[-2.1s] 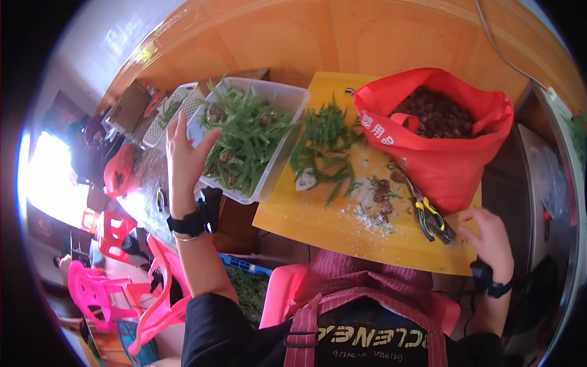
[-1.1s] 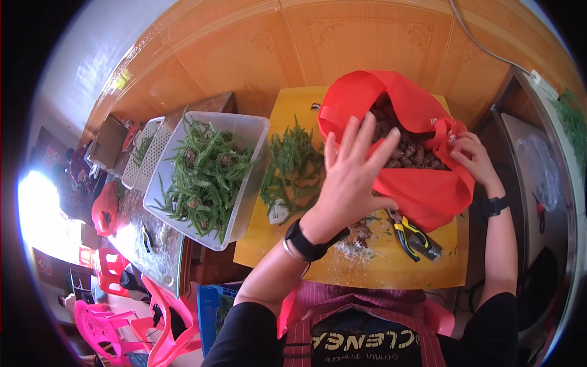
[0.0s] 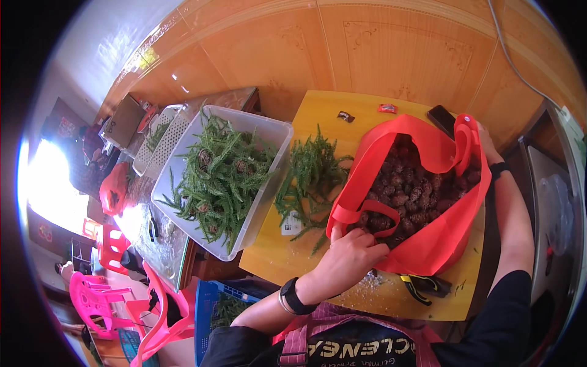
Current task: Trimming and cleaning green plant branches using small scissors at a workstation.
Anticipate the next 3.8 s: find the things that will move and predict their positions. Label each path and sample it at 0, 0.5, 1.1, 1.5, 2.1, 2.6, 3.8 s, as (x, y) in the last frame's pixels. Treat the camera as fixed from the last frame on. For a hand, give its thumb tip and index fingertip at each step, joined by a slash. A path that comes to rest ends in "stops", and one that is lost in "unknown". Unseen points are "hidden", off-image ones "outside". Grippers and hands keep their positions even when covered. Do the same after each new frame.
red fabric bag of pine cones: (411, 195) (416, 193) (419, 192) (417, 192) (419, 191) (429, 179) (429, 189)
yellow and black pliers: (415, 284) (415, 284) (415, 284) (415, 284) (415, 284) (415, 284) (428, 274)
left hand: (378, 257)/(381, 254) (384, 258)/(386, 250) (377, 263)/(386, 242) (358, 262)/(358, 250) (383, 258)/(381, 230) (390, 229)/(390, 210) (385, 269)/(388, 260)
right hand: (464, 134)/(462, 125) (467, 133)/(464, 130) (477, 140)/(467, 137) (475, 153)/(475, 140) (475, 253)/(475, 244) (437, 287)/(438, 272) (438, 285)/(443, 267)

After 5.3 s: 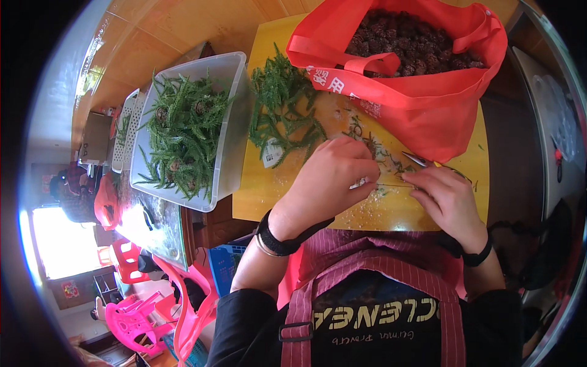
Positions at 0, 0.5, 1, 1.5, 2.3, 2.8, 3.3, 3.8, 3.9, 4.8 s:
small frosted pine cone: hidden (346, 158) (367, 174) (376, 186) (376, 194) (370, 201) (373, 207) (378, 215) (380, 214) (374, 189)
thin brown wire: hidden hidden (388, 183) (374, 186) (387, 192) (387, 195) hidden hidden hidden (370, 156)
left hand: (369, 182)/(367, 177) (343, 166)/(339, 150) (372, 191)/(370, 156) (381, 209)/(374, 170) (371, 210)/(377, 180) (353, 196)/(373, 187) (362, 201)/(372, 197) (379, 212)/(381, 203) (380, 212)/(382, 202) (369, 187)/(379, 170)
right hand: (418, 194)/(416, 176) (439, 167)/(427, 164) (405, 182)/(395, 164) (401, 193)/(397, 186) (397, 195)/(404, 189) (395, 199)/(401, 192) (406, 203)/(382, 192) (408, 202)/(374, 189) (409, 199)/(378, 185) (399, 192)/(405, 185)

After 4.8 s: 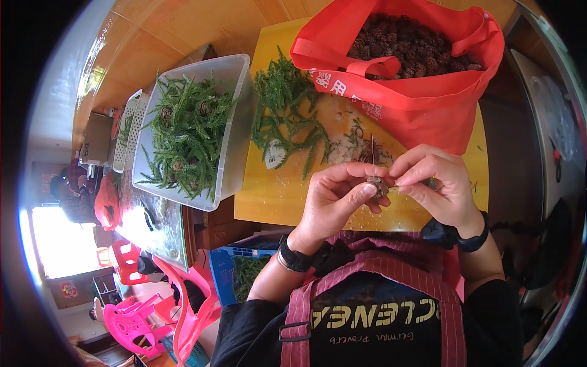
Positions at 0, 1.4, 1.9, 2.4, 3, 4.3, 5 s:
yellow and black pliers: (434, 168) (434, 168) (434, 168) (434, 168) (434, 168) (441, 175) (420, 187)
small frosted pine cone: (376, 188) (382, 203) (381, 203) (382, 201) (379, 190) (361, 176) (362, 179)
thin brown wire: (372, 156) (383, 176) hidden hidden (384, 171) (367, 152) (370, 163)
left hand: (372, 186)/(380, 170) (378, 201)/(387, 191) (379, 202)/(386, 193) (379, 202)/(385, 191) (377, 191)/(380, 178) (354, 177)/(360, 159) (355, 183)/(360, 163)
right hand: (401, 191)/(406, 183) (396, 208)/(382, 178) (394, 208)/(391, 190) (393, 201)/(396, 189) (390, 189)/(399, 186) (449, 190)/(455, 174) (430, 213)/(453, 201)

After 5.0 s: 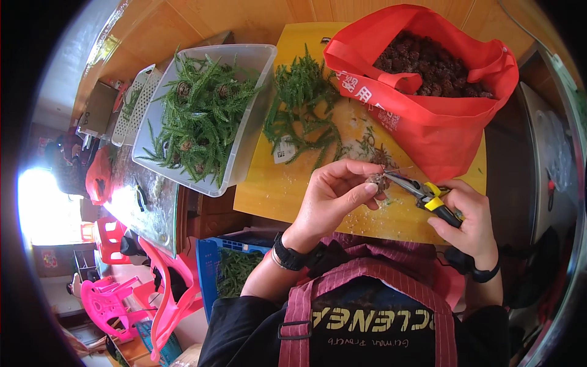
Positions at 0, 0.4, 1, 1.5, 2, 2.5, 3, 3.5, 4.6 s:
yellow and black pliers: (428, 197) (429, 198) (425, 193) (426, 194) (425, 191) (430, 184) stops
small frosted pine cone: (377, 183) (377, 186) (369, 179) (370, 176) (372, 173) (329, 160) (327, 170) (338, 169) (405, 186)
thin brown wire: (385, 169) (382, 165) (379, 158) (381, 158) (385, 154) hidden hidden hidden (403, 167)
left hand: (371, 186)/(376, 168) (370, 190)/(376, 173) (369, 182)/(368, 157) (376, 179)/(371, 160) (376, 176)/(373, 159) (326, 161)/(327, 149) (317, 171)/(327, 157) (321, 170)/(346, 139) (336, 163)/(324, 139)
right hand: (434, 223)/(455, 214) (437, 221)/(456, 213) (429, 212)/(447, 211) (429, 209)/(447, 212) (428, 207)/(447, 209) (433, 201)/(448, 197) (430, 200)/(439, 191) (319, 231)/(340, 156) (413, 188)/(406, 177)

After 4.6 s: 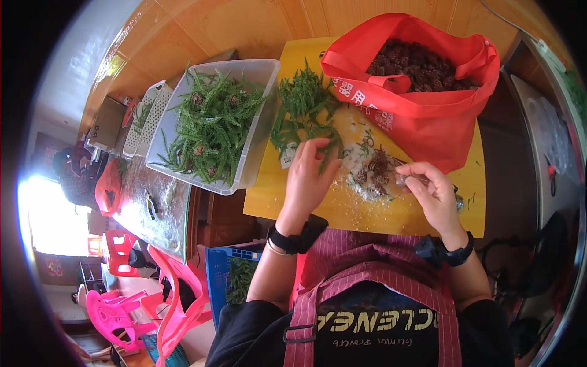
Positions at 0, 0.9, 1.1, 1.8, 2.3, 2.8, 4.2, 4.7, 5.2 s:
small frosted pine cone: (403, 180) (398, 189) (391, 203) (397, 208) (401, 203) hidden hidden hidden (406, 200)
thin brown wire: (399, 162) hidden hidden hidden hidden hidden (384, 222) (385, 222) (390, 213)
green fir sprig: (323, 142) (355, 153) (368, 175) (367, 190) (366, 193) (364, 183) (369, 188) stops
left hand: (338, 164)/(325, 142) (331, 150)/(337, 143) (352, 172)/(361, 162) (358, 189)/(362, 170) (358, 193)/(363, 173) (353, 185)/(351, 173) (362, 192)/(360, 180) (362, 192)/(360, 179) (358, 192)/(355, 180)
right hand: (410, 181)/(403, 171) (406, 183)/(399, 178) (399, 198)/(393, 194) (401, 199)/(393, 199) (406, 194)/(399, 193) (388, 215)/(386, 208) (383, 218)/(380, 210) (382, 218)/(380, 210) (409, 207)/(407, 197)

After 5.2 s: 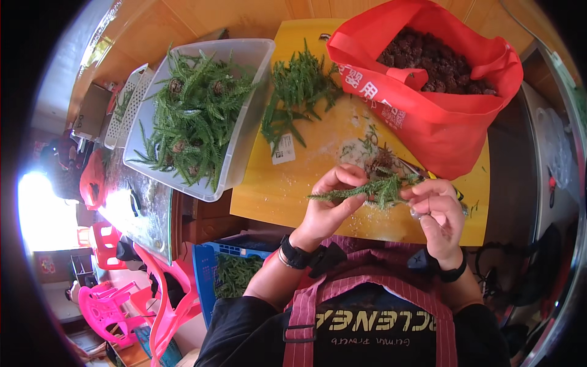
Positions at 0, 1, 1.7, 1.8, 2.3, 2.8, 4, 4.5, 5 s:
small frosted pine cone: (417, 212) hidden (444, 205) (445, 204) (444, 197) (443, 194) (434, 195) (427, 194) (422, 194)
thin brown wire: (397, 223) (422, 201) (428, 203) (429, 202) (428, 193) (425, 188) (421, 166) (419, 165) (413, 167)
green fir sprig: (374, 191) (385, 205) (389, 205) (389, 204) (388, 204) (387, 202) (383, 204) (366, 190) (360, 185)
left hand: (363, 198)/(360, 185) (389, 220)/(391, 159) (371, 205)/(365, 198) (376, 206)/(368, 200) (383, 201)/(369, 151) (376, 191)/(373, 180) (373, 172)/(381, 183) (364, 173)/(379, 171) (369, 169)/(383, 172)
right hand: (420, 220)/(418, 209) (431, 213)/(425, 209) (433, 214)/(430, 209) (435, 214)/(432, 209) (427, 203)/(432, 201) (425, 199)/(430, 197) (429, 185)/(426, 187) (428, 181)/(423, 185) (420, 179)/(414, 185)

